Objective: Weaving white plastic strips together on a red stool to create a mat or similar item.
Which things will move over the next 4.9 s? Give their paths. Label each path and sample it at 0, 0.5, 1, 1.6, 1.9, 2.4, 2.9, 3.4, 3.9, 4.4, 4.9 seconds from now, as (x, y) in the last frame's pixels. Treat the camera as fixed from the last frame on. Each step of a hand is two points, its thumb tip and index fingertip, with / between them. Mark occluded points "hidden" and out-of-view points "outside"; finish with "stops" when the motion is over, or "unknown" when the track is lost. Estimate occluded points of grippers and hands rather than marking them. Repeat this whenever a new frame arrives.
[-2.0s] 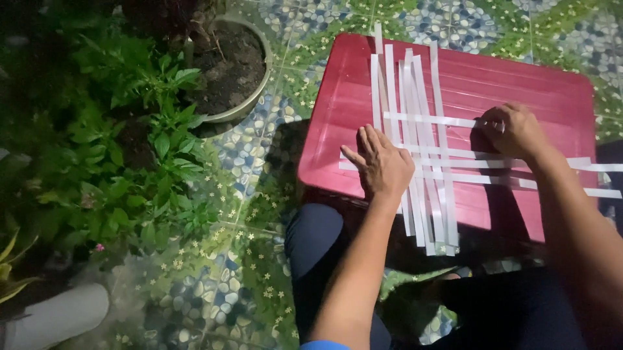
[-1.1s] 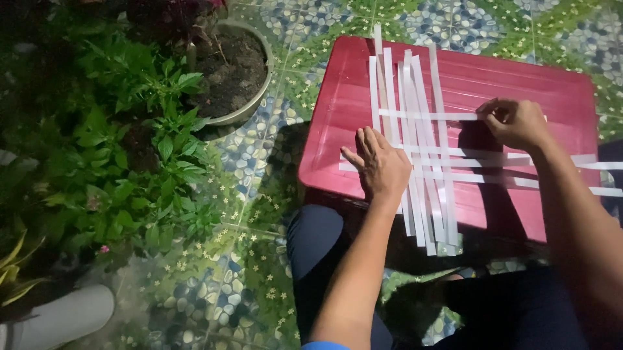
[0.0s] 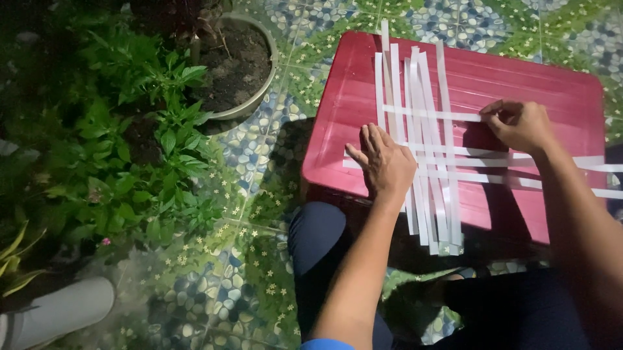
white plastic strip: (465, 117) (461, 122) (458, 122) (458, 122) (458, 122) (457, 122) (446, 117) (443, 109) (444, 117) (445, 124) (448, 124)
left hand: (400, 146)/(377, 127) (397, 151)/(380, 129) (376, 141)/(377, 129) (400, 149)/(378, 127) (398, 151)/(379, 128) (391, 154)/(376, 129) (389, 152)/(377, 129) (399, 151)/(377, 129) stops
right hand: (487, 117)/(481, 116) (418, 124)/(413, 107) (380, 96)/(377, 45) (389, 93)/(389, 85) (396, 102)/(394, 91) (386, 96)/(385, 90) (384, 89)/(378, 79) (416, 112)/(412, 91) (423, 122)/(420, 110) (414, 131)/(414, 107) (411, 125)/(414, 108)

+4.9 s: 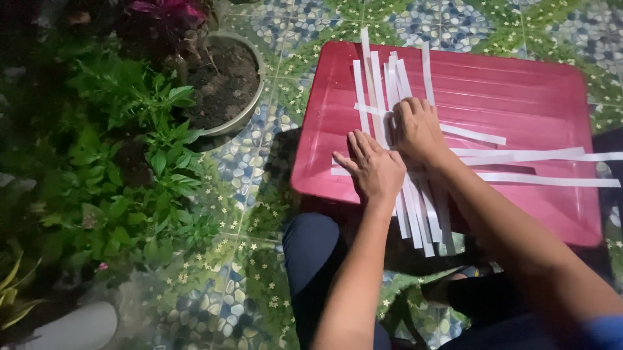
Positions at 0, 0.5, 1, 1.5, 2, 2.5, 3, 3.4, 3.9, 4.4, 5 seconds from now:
white plastic strip: (430, 125) (435, 134) (434, 139) (434, 140) (439, 138) (434, 140) (436, 141) (439, 142) (436, 142) (447, 140) (439, 143)
left hand: (385, 156)/(364, 134) (384, 156)/(362, 132) (384, 150)/(362, 130) (387, 148)/(375, 131) (388, 154)/(380, 135) (389, 157)/(381, 137) (388, 157)/(381, 137) (388, 156)/(380, 136) (388, 155)/(380, 135) (387, 148)/(386, 125) (384, 155)/(385, 138)
right hand: (395, 129)/(396, 111) (392, 136)/(389, 124) (394, 140)/(390, 133) (393, 139)/(392, 136) (447, 172)/(451, 133) (447, 192)/(439, 142) (445, 195)/(430, 141) (441, 196)/(425, 141) (448, 188)/(436, 143) (442, 187)/(437, 139) (443, 180)/(434, 141)

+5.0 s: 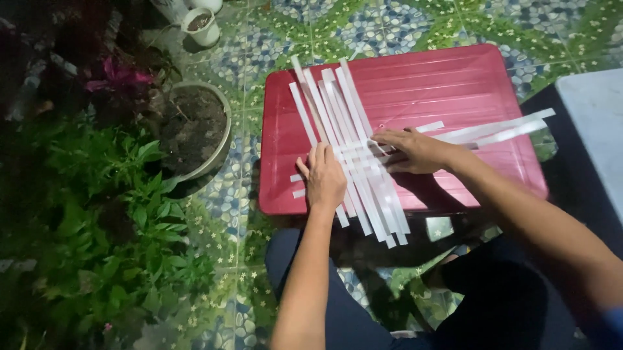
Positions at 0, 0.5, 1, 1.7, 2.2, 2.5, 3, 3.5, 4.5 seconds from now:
white plastic strip: (378, 140) (378, 140) (378, 139) (413, 133) (407, 130) (407, 127) stops
woven bunch of white plastic strips: (358, 160) (357, 163) (353, 164) (388, 157) (381, 154) stops
left hand: (334, 161)/(332, 147) (333, 163)/(330, 149) (319, 148)/(316, 128) (430, 194)/(412, 169) (396, 182)/(367, 152) (394, 184)/(364, 151) (393, 183)/(359, 151) (390, 183)/(358, 151) (390, 181)/(358, 146)
right hand: (390, 171)/(374, 140) (361, 188)/(349, 155) (356, 196)/(351, 160) (418, 131)/(414, 117) (396, 143)/(392, 128) (380, 152)/(375, 146) (386, 154)/(376, 148) (385, 155)/(378, 150) (388, 154)/(382, 142)

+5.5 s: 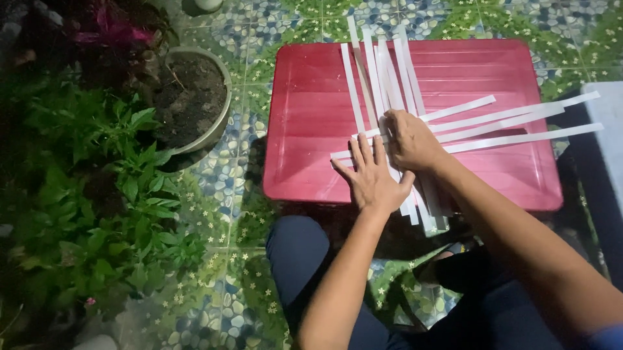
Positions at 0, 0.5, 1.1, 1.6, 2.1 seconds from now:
right hand: (388, 141)/(382, 118) (413, 131)/(415, 110) (413, 130)/(414, 118) (401, 134)/(399, 118) (401, 129)/(403, 121)

